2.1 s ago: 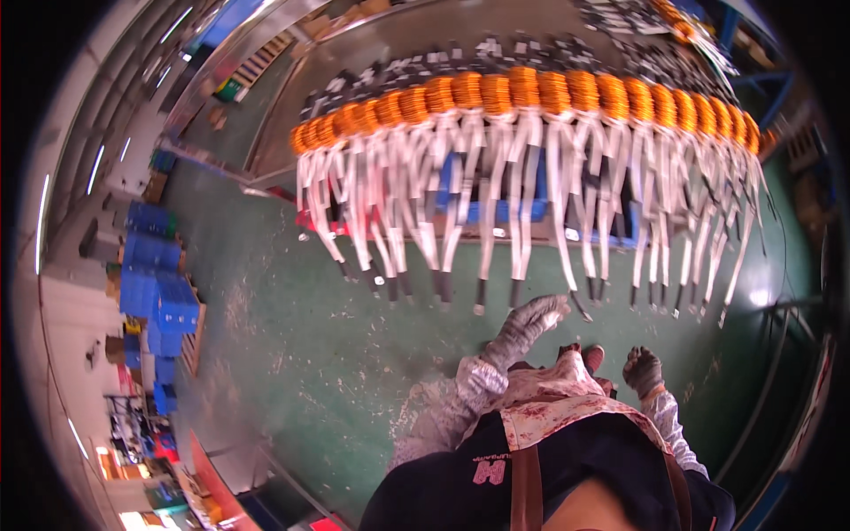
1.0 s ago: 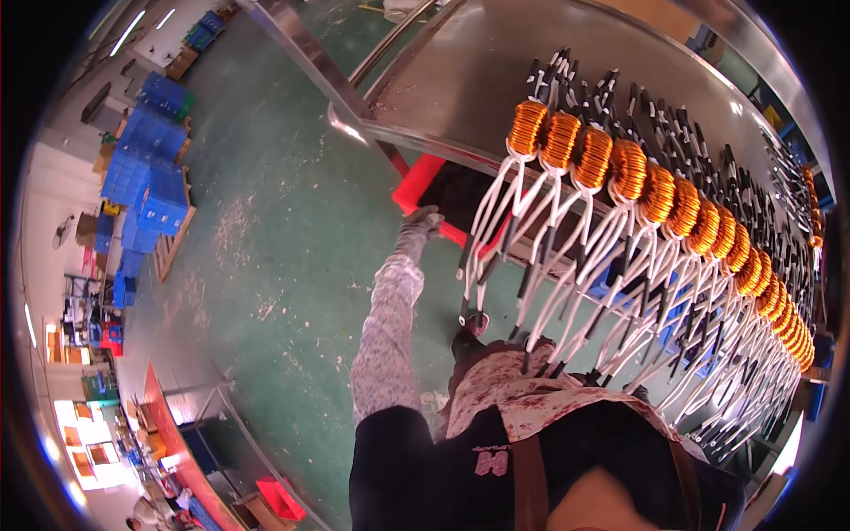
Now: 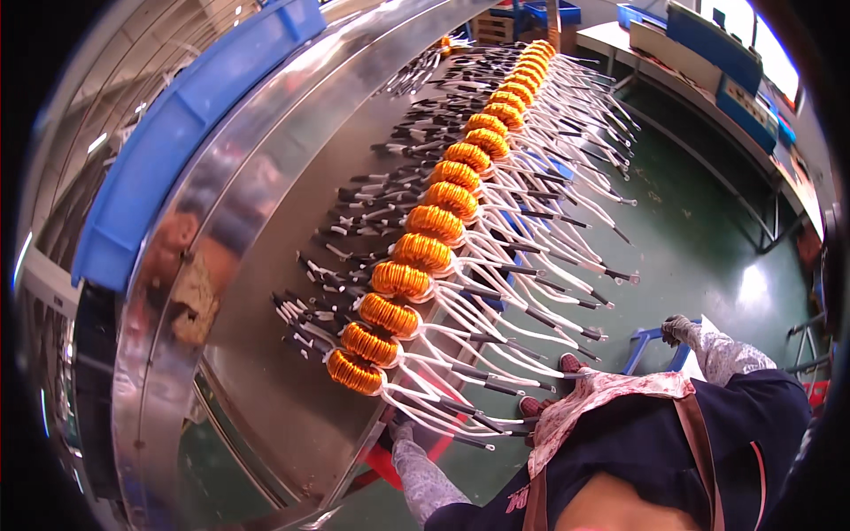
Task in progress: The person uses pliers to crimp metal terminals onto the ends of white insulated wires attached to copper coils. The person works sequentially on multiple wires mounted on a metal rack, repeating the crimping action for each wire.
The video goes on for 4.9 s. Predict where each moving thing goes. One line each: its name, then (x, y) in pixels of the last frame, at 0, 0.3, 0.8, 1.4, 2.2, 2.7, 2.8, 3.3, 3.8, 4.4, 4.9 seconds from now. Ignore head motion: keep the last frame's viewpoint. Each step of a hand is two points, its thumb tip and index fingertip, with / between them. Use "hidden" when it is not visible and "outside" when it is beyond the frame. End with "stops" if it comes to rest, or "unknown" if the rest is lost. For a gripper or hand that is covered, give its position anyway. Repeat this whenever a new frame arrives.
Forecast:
bunch of black sleeves: hidden hidden hidden hidden hidden (425, 480) (472, 434) (649, 197) (627, 145) (619, 151) (605, 104)
white coil lead with terminal: hidden hidden hidden hidden hidden hidden hidden hidden (600, 106) (600, 106) (616, 114)
black sleeve: hidden hidden hidden hidden hidden hidden hidden hidden (669, 146) (628, 158) (637, 119)
left hand: (413, 417)/(390, 412) (405, 419)/(387, 413) (408, 406)/(394, 401) (375, 423)/(369, 421) (369, 442)/(371, 441) (425, 471)/(423, 458) (479, 426)/(473, 413) (664, 199)/(658, 201) (642, 149)/(642, 152) (630, 150)/(629, 155) (612, 102)/(607, 106)
right hand: (662, 325)/(661, 330) (645, 328)/(645, 330) (637, 326)/(638, 330) (620, 333)/(620, 336) (624, 339)/(625, 344) (633, 295)/(633, 301) (639, 267)/(637, 271) (661, 189)/(650, 191) (671, 139)/(665, 141) (627, 155)/(625, 157) (642, 122)/(636, 119)

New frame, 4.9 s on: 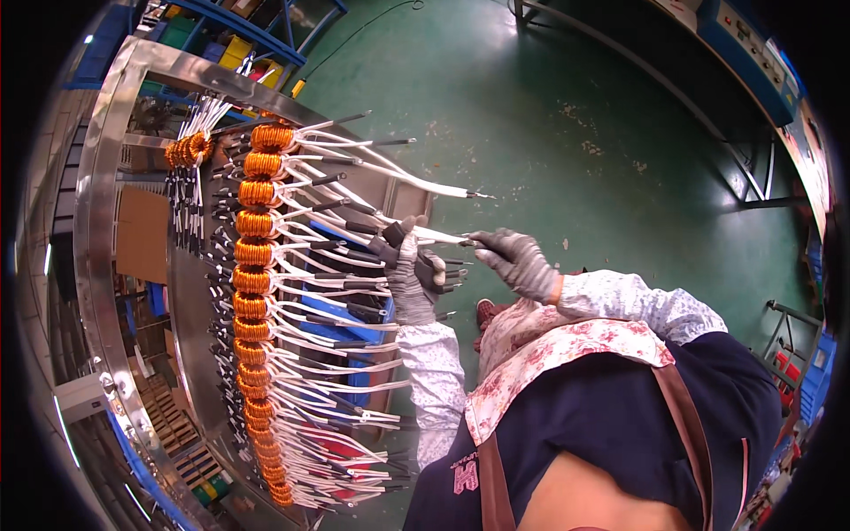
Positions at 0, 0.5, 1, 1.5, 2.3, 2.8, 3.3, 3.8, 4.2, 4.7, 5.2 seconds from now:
bunch of black sleeves: (396, 243) (396, 235) (402, 251) (432, 263) (449, 214) (457, 206) (424, 190) (420, 185) (429, 187) stops
white coil lead with terminal: (432, 235) (431, 228) (426, 234) (403, 207) (403, 207) (403, 207) hidden hidden hidden hidden hidden
white coil lead with terminal: (425, 185) (425, 185) (425, 185) (425, 185) (425, 185) (425, 185) (448, 176) stops
black sleeve: (474, 243) (466, 235) (460, 242) (449, 215) hidden hidden hidden hidden hidden hidden hidden
black sleeve: hidden hidden hidden hidden hidden (475, 164) (526, 181) (522, 172) (493, 180) (482, 183) (475, 182)
left hand: (409, 237)/(412, 223) (414, 227)/(420, 219) (420, 244)/(426, 236) (455, 251)/(456, 252) (442, 206)/(454, 209) (462, 196)/(466, 198) (421, 180)/(433, 176) (419, 176)/(429, 167) (427, 178)/(436, 173) (424, 180)/(433, 175) (430, 181)/(433, 182)
right hand: (481, 254)/(475, 238) (461, 219)/(471, 245) (463, 234)/(468, 247) (464, 225)/(457, 214) (459, 191)/(448, 178) (486, 152)/(476, 148) (524, 168)/(518, 179) (536, 172)/(522, 172) (495, 180)/(501, 178) (481, 179)/(490, 204) (477, 174)/(486, 192)

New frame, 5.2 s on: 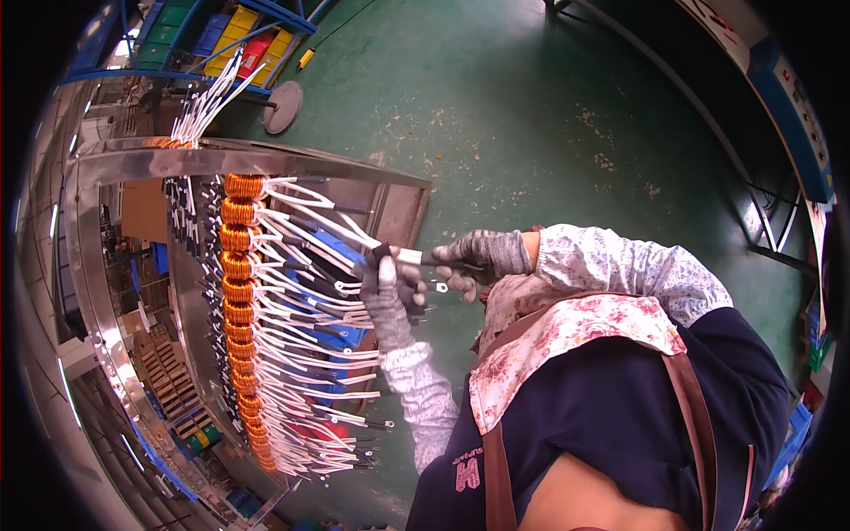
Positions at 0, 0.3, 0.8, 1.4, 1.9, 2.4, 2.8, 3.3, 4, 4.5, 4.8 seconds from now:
bunch of black sleeves: (382, 265) (420, 233) (442, 57) (345, 54) (264, 92) (249, 79) (246, 72) (240, 69) (241, 66) (242, 52) (250, 63)
white coil lead with terminal: (402, 255) (366, 223) hidden hidden hidden hidden hidden hidden hidden hidden hidden
white coil lead with terminal: hidden hidden (242, 87) (242, 87) (242, 87) (247, 60) (239, 57) (232, 52) (229, 54) (211, 67) (211, 67)
black sleeve: hidden hidden hidden outside (319, 6) (277, 35) (257, 45) (247, 42) (246, 46) hidden hidden
left hand: (385, 259)/(392, 252) (427, 220)/(434, 220) (453, 51)/(463, 57) (346, 42)/(357, 46) (261, 83)/(265, 87) (248, 71)/(255, 72) (243, 68)/(249, 71) (238, 65)/(245, 65) (236, 63)/(245, 62) (240, 47)/(247, 48) (246, 58)/(253, 58)
right hand: (436, 249)/(442, 271) (456, 206)/(447, 195) (447, 29)/(439, 37) outside (317, 1)/(321, 10) (274, 30)/(281, 37) (254, 40)/(264, 44) (247, 41)/(254, 36) (245, 47)/(250, 42) (233, 44)/(232, 54) (223, 41)/(224, 44)

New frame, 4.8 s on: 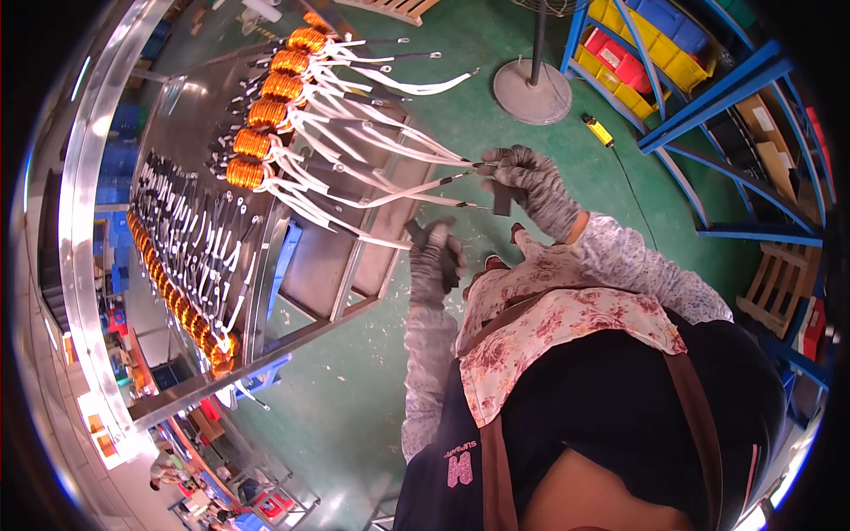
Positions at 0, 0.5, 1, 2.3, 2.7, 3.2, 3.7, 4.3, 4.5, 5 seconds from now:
bunch of black sleeves: (425, 239) (415, 224) (406, 231) (427, 224) (414, 239) (403, 243) (400, 256) stops
white coil lead with terminal: (425, 198) (434, 202) (425, 212) (406, 184) stops
white coil lead with terminal: (409, 191) (409, 191) (409, 191) (409, 191) (418, 210) (406, 212) (402, 228) stops
black sleeve: (502, 200) (498, 221) (451, 221) (453, 211) stops
black sleeve: hidden hidden hidden (490, 180) (488, 197) (437, 207) (438, 229) stops
left hand: (443, 226)/(451, 226) (415, 198)/(425, 208) (413, 209)/(421, 214) (414, 203)/(432, 208) (395, 212)/(415, 206) (387, 214)/(410, 215) (383, 227)/(407, 226) (390, 222)/(415, 221) stops
right hand: (500, 175)/(497, 171) (500, 213)/(493, 223) (449, 227)/(458, 229) (499, 172)/(490, 179) (499, 199)/(487, 194) (443, 218)/(437, 204) (436, 217)/(443, 236) (449, 227)/(451, 228) (447, 222)/(448, 239) (446, 212)/(443, 241)

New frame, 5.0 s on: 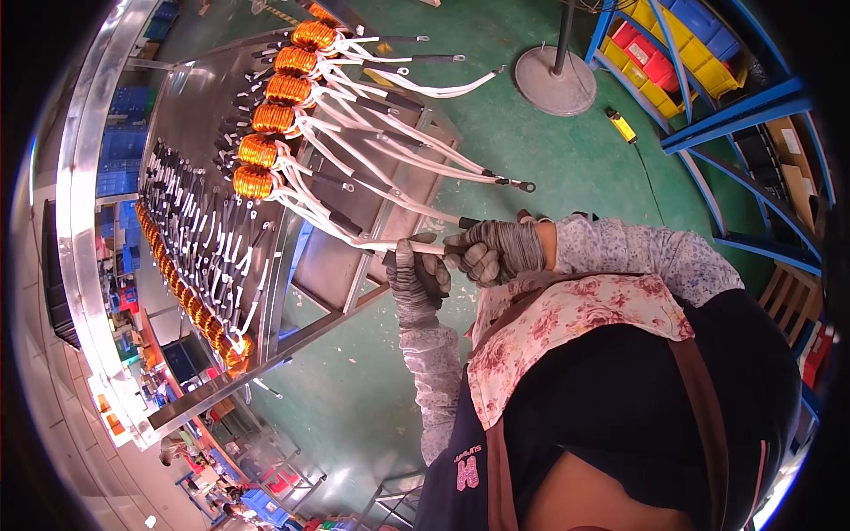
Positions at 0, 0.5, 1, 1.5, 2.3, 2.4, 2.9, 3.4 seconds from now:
bunch of black sleeves: (417, 269) (416, 273) (449, 263) (474, 226) (466, 214) (464, 214) (465, 220) (463, 222)
white coil lead with terminal: (421, 247) (419, 249) (404, 228) stops
white coil lead with terminal: (452, 173) (452, 173) (452, 173) (452, 173) (472, 181) (468, 183) stops
black sleeve: hidden hidden hidden (536, 179) (505, 185) (502, 182) (503, 197) (504, 193)
left hand: (402, 244)/(428, 238) (401, 247)/(425, 246) (467, 251)/(467, 257) (466, 195)/(474, 203) (454, 179)/(463, 194) (451, 182)/(459, 197) (455, 186)/(468, 190) (455, 187)/(470, 191)
right hand: (464, 237)/(459, 265) (448, 244)/(461, 260) (452, 263)/(438, 234) (553, 177)/(537, 187) (516, 177)/(509, 205) (505, 182)/(502, 199) (506, 194)/(509, 219) (495, 174)/(501, 213)

